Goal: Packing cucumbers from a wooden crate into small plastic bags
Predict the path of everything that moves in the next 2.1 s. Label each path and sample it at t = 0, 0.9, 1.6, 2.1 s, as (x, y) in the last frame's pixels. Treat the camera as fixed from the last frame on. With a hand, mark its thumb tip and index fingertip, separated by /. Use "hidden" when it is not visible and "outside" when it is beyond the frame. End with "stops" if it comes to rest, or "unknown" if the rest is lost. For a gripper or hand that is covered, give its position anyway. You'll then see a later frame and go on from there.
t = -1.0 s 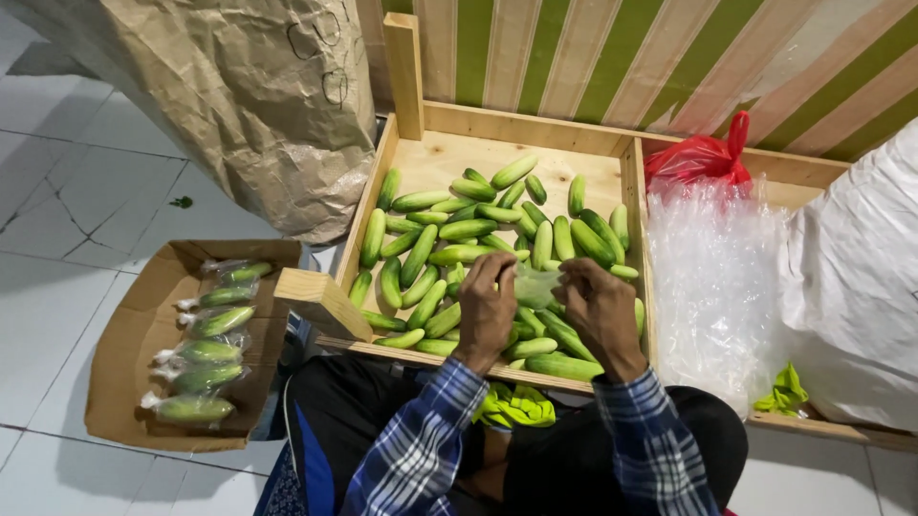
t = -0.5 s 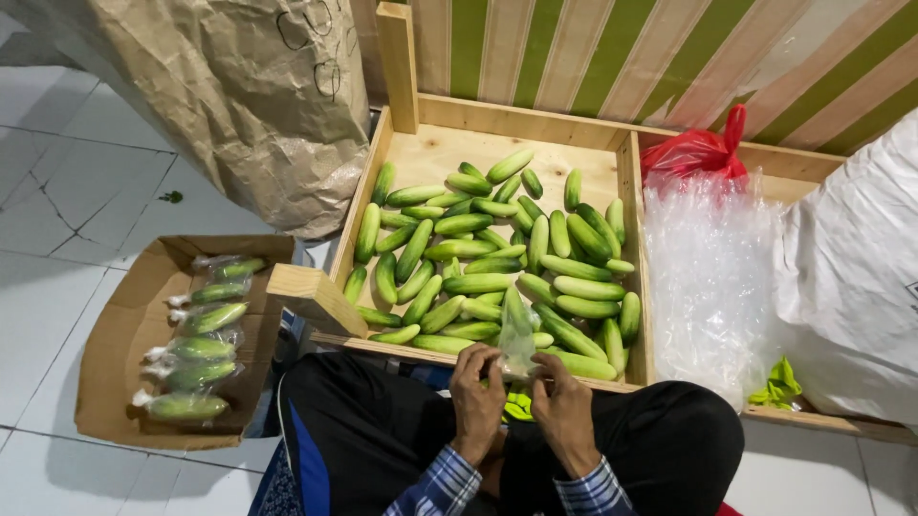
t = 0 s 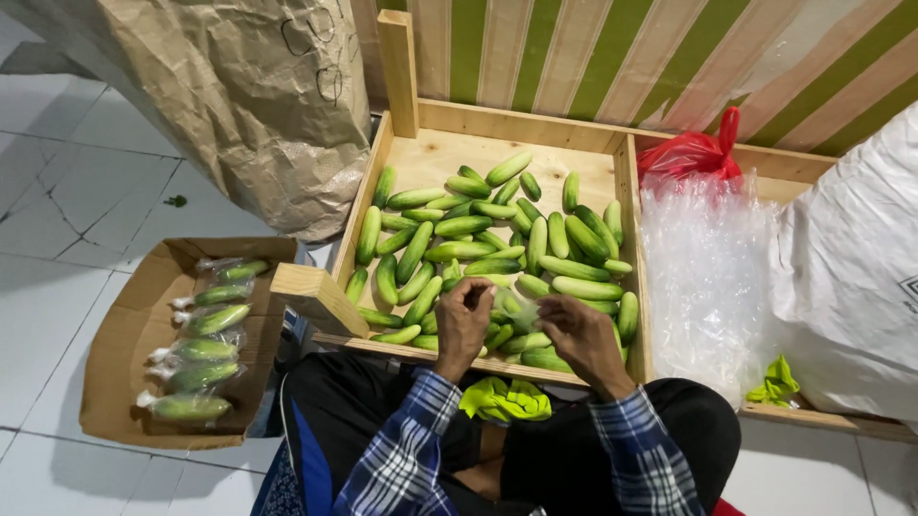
cucumber in a small clear plastic bag: (514, 308) (534, 262) (535, 271) (531, 254)
left hand: (494, 288)/(493, 285) (527, 229)/(527, 228) (558, 231)/(544, 214) (568, 275)/(550, 222)
right hand: (539, 327)/(535, 304) (563, 236)/(560, 229) (546, 235)/(542, 212) (534, 241)/(530, 233)

